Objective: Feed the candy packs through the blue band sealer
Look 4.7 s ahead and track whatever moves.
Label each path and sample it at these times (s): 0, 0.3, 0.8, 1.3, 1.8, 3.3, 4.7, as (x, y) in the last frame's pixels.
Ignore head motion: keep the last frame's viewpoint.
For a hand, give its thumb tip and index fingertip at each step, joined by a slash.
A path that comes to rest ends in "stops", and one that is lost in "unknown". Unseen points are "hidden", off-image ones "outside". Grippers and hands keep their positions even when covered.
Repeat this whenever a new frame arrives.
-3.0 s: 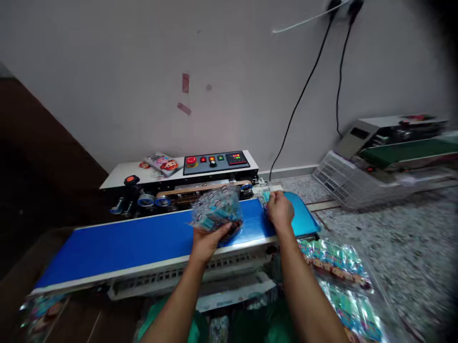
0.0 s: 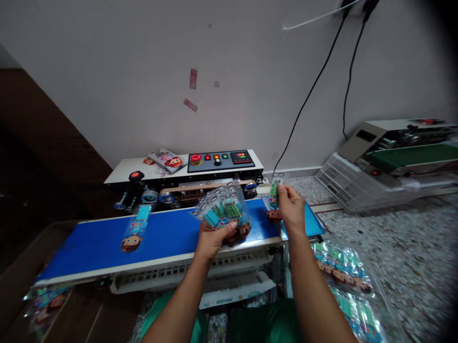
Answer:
cartoon candy pack: (274, 201) (267, 202) (225, 210) (162, 222) (162, 222) hidden hidden
cartoon candy pack: hidden hidden (236, 204) (251, 199) (262, 205) (93, 236) hidden
cartoon candy pack: hidden hidden hidden hidden hidden (252, 201) (91, 236)
left hand: (238, 224)/(232, 213) (239, 225)/(233, 214) (235, 222)/(228, 209) (236, 223)/(228, 206) (237, 224)/(231, 213) (235, 222)/(228, 211) (234, 221)/(226, 207)
right hand: (279, 188)/(273, 188) (271, 195)/(272, 191) (242, 198)/(238, 197) (265, 188)/(260, 189) (268, 193)/(266, 195) (261, 190)/(260, 190) (241, 198)/(237, 196)

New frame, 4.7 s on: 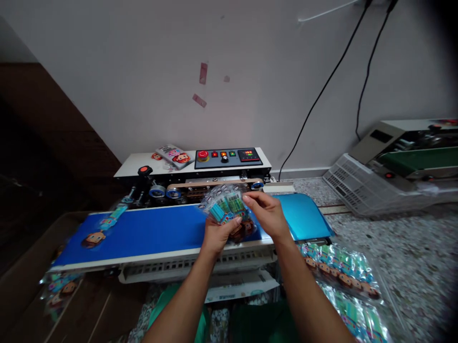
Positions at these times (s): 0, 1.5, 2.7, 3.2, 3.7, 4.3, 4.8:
cartoon candy pack: (241, 205) (194, 216) hidden hidden hidden hidden hidden
cartoon candy pack: hidden (259, 192) (195, 216) (195, 216) hidden hidden hidden
cartoon candy pack: hidden hidden (255, 201) (279, 209) (236, 213) (167, 220) (167, 220)
cartoon candy pack: hidden hidden hidden hidden (247, 204) (268, 202) (231, 208)
left hand: (242, 218)/(234, 204) (241, 218)/(234, 212) (244, 217)/(237, 211) (244, 220)/(237, 215) (245, 217)/(240, 214) (247, 220)/(248, 219) (242, 217)/(238, 211)
right hand: (250, 196)/(246, 193) (275, 187)/(270, 189) (264, 191)/(265, 193) (281, 193)/(283, 196) (255, 195)/(250, 196) (276, 194)/(275, 195) (248, 199)/(240, 195)

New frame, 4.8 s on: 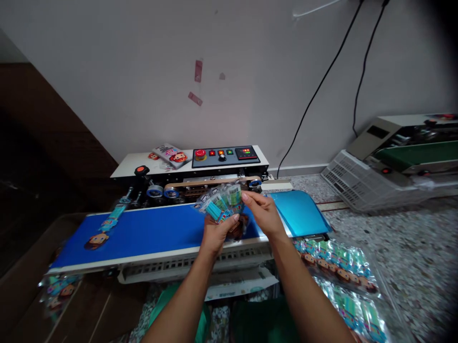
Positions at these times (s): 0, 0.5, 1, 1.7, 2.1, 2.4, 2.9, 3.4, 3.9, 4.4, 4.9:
bunch of candy packs: (222, 208) (223, 210) (222, 208) (220, 210) (213, 210) (212, 213) (219, 215) (214, 212) (222, 212) (227, 213) (226, 215)
cartoon candy pack: (228, 206) (169, 217) (169, 217) hidden hidden hidden hidden hidden hidden hidden hidden
cartoon candy pack: (237, 202) (274, 201) (232, 208) (160, 220) (160, 220) hidden hidden hidden hidden hidden hidden
cartoon candy pack: hidden hidden (233, 203) (256, 193) (257, 198) (246, 209) (246, 212) (247, 212) (271, 204) (231, 210) (174, 218)
left hand: (239, 214)/(235, 209) (242, 216)/(243, 214) (242, 217)/(237, 209) (240, 214)/(238, 208) (237, 213)/(233, 203) (237, 214)/(236, 207) (240, 216)/(240, 211) (239, 214)/(236, 206) (242, 217)/(240, 211) (248, 221)/(246, 217) (247, 218)/(245, 216)
right hand: (245, 197)/(237, 193) (282, 192)/(279, 195) (243, 198)/(235, 199) (271, 189)/(264, 185) (267, 192)/(261, 190) (255, 202)/(250, 198) (250, 200)/(245, 196) (257, 200)/(251, 199) (279, 191)/(276, 193) (248, 200)/(239, 198) (261, 189)/(259, 192)

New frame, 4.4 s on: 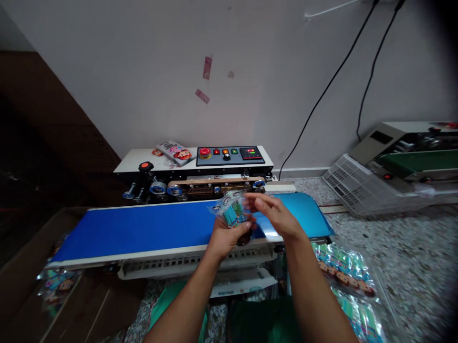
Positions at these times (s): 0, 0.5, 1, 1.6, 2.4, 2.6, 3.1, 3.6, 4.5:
bunch of candy packs: (233, 212) (232, 215) (233, 216) (240, 223) hidden hidden hidden hidden outside
cartoon candy pack: (236, 209) (179, 216) (179, 216) hidden hidden hidden hidden hidden hidden
cartoon candy pack: hidden (256, 198) (276, 202) (223, 207) (223, 207) (223, 207) hidden hidden hidden
cartoon candy pack: hidden hidden hidden hidden (279, 207) (269, 206) (221, 208) (221, 208) hidden
cartoon candy pack: hidden hidden hidden hidden (241, 226) (242, 225) (247, 217) (276, 202) (195, 229)
left hand: (254, 221)/(252, 217) (253, 218)/(250, 216) (254, 221)/(249, 219) (261, 227)/(255, 228) (253, 220)/(248, 218) (252, 222)/(248, 219) (252, 218)/(249, 211) (252, 216)/(248, 208) (331, 332)/(331, 320)
right hand: (254, 201)/(244, 198) (268, 190)/(265, 192) (285, 194)/(283, 195) (243, 209)/(239, 204) (282, 189)/(279, 186) (274, 187)/(275, 182) (256, 203)/(250, 206) (280, 190)/(278, 191) unknown

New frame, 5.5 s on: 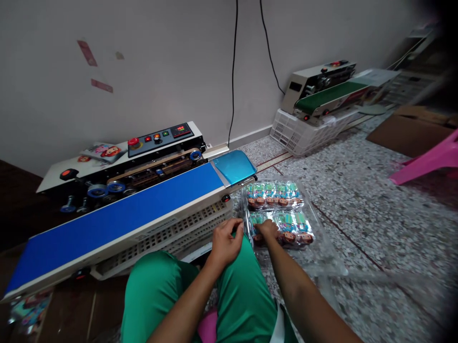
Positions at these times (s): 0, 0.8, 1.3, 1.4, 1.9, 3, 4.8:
bunch of candy packs: (261, 229) (261, 228) (265, 235) (267, 234) (260, 130) (222, 131) (219, 131)
left hand: (242, 226)/(246, 223) (244, 226)/(247, 222) (243, 226)/(246, 222) (245, 225)/(246, 219) (258, 159)/(253, 147) (237, 160)/(235, 151) (238, 165)/(234, 150)
right hand: (256, 223)/(267, 222) (253, 225)/(261, 224) (265, 231)/(267, 231) (266, 230)/(268, 229) (250, 166)/(259, 147) (235, 162)/(237, 157) (235, 168)/(236, 162)

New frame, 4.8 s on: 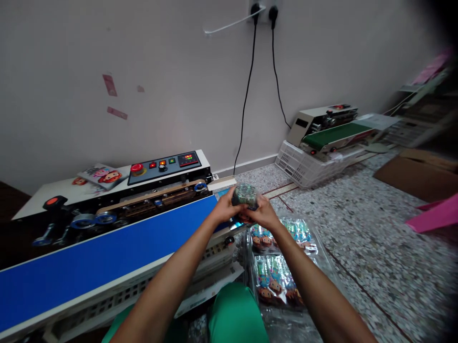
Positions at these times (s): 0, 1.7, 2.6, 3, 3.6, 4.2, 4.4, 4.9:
bunch of candy packs: (245, 200) (159, 224) (157, 224) (158, 222) (157, 223) (163, 224) (162, 225) (167, 223)
cartoon candy pack: hidden (173, 201) (194, 200) (203, 199) (212, 199) (162, 220) (140, 229) (66, 259)
left hand: (248, 206)/(245, 187) (168, 225)/(169, 211) (164, 224)/(166, 217) (165, 224)/(166, 216) (164, 225)/(164, 217) (169, 225)/(172, 215) (168, 225)/(170, 213) (173, 225)/(175, 213)
right hand: (244, 208)/(245, 200) (190, 198)/(188, 191) (208, 195)/(205, 193) (216, 190)/(213, 190) (224, 187)/(223, 195) (180, 203)/(177, 201) (179, 206)/(175, 202) (189, 201)/(192, 202)

